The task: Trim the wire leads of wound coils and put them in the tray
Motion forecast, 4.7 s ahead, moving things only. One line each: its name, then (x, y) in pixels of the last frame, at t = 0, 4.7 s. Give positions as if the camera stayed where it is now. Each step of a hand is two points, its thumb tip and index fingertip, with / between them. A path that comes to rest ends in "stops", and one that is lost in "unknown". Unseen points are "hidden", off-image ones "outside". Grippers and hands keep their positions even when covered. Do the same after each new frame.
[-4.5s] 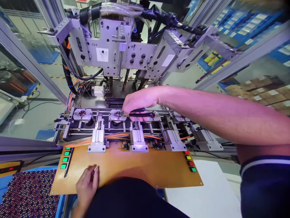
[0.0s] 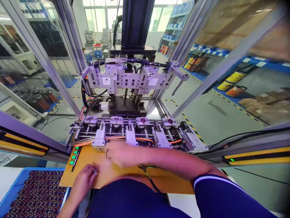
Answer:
left hand: (97, 171)/(98, 173) (121, 214)/(122, 216)
right hand: (112, 157)/(111, 156) outside

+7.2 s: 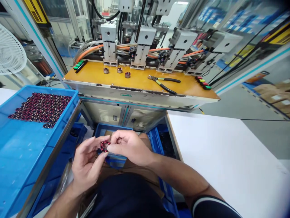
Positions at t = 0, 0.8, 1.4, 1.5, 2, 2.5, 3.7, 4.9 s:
red wire wound coil: (105, 146) (105, 147) (110, 149) (111, 150) (114, 156) (111, 157) (109, 163) (110, 157)
left hand: (106, 155)/(95, 138) (104, 152)/(99, 141) (109, 155)/(109, 145) (110, 156)/(110, 146) (115, 162)/(116, 150) (110, 163)/(111, 150) (111, 176)/(110, 157) (114, 167)/(111, 146)
right hand: (105, 151)/(111, 147) (113, 144)/(116, 149) (113, 147)/(119, 150) (114, 147)/(121, 149) (118, 146)/(119, 142) (109, 147)/(116, 149) (117, 162)/(118, 167) (116, 154)/(116, 157)

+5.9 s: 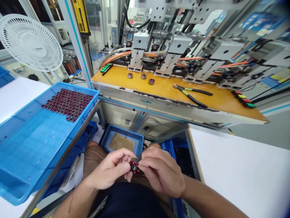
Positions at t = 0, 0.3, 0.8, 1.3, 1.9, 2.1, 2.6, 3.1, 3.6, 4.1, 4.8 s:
red wire wound coil: (135, 165) (131, 153) (133, 152) (136, 159) (133, 154) (135, 154) (132, 146) (129, 145) (130, 145) (133, 144) (134, 144)
left hand: (129, 163)/(137, 160) (126, 167)/(126, 161) (130, 158)/(133, 153) (128, 152)/(137, 157) (122, 144)/(134, 154) (131, 153)/(136, 152) (132, 154)/(130, 145) (127, 151)/(125, 142) (124, 144)/(123, 140) (134, 153)/(134, 137) (133, 151)/(134, 142)
right hand: (142, 164)/(140, 167) (142, 153)/(139, 156) (142, 155)/(140, 157) (141, 156)/(140, 157) (141, 153)/(140, 157) (142, 154)/(141, 156) (144, 148)/(144, 153) (135, 151)/(138, 154) (131, 154)/(128, 146) (139, 149)/(136, 144) (141, 148)/(141, 151)

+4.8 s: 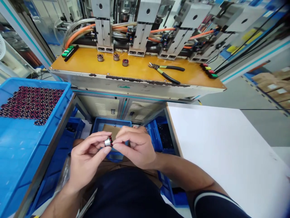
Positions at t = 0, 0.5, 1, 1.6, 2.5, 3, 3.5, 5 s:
green and black wire cutters: (164, 70) (164, 70) (164, 70) (164, 85) (149, 139) (120, 158) (120, 157) (122, 158)
red wire wound coil: (108, 142) (112, 146) (102, 143) (94, 138) (89, 132) (96, 136) (97, 137) (98, 142)
left hand: (110, 148)/(108, 140) (111, 151)/(115, 143) (100, 150)/(102, 145) (94, 144)/(94, 140) (92, 137)/(90, 133) (98, 143)/(97, 138) (99, 144)/(98, 139) (98, 151)/(86, 148)
right hand: (115, 145)/(115, 148) (122, 148)/(118, 142) (139, 80)/(141, 79) (162, 95)/(159, 86) (143, 164)/(141, 136) (128, 175)/(110, 146) (128, 176)/(109, 153) (132, 179)/(113, 164)

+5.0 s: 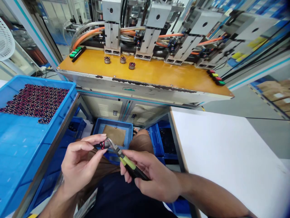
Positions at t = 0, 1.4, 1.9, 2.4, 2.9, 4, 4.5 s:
green and black wire cutters: (127, 162) (153, 72) (152, 72) (156, 62) (160, 66) stops
red wire wound coil: (103, 144) (25, 151) (31, 127) hidden hidden hidden hidden
red wire wound coil: (107, 60) (107, 60) (107, 60) (107, 60) (100, 53) (110, 146) (112, 148)
left hand: (102, 153)/(92, 150) (25, 150)/(26, 146) (30, 123)/(31, 124) (39, 100)/(24, 90) (107, 51)/(98, 44) (112, 152)/(98, 127) (110, 155)/(95, 130)
right hand: (137, 184)/(118, 167) (152, 76)/(155, 72) (153, 76)/(154, 73) (153, 66)/(154, 68) (170, 49)/(175, 41) (127, 164)/(128, 168) (115, 159)/(123, 149)

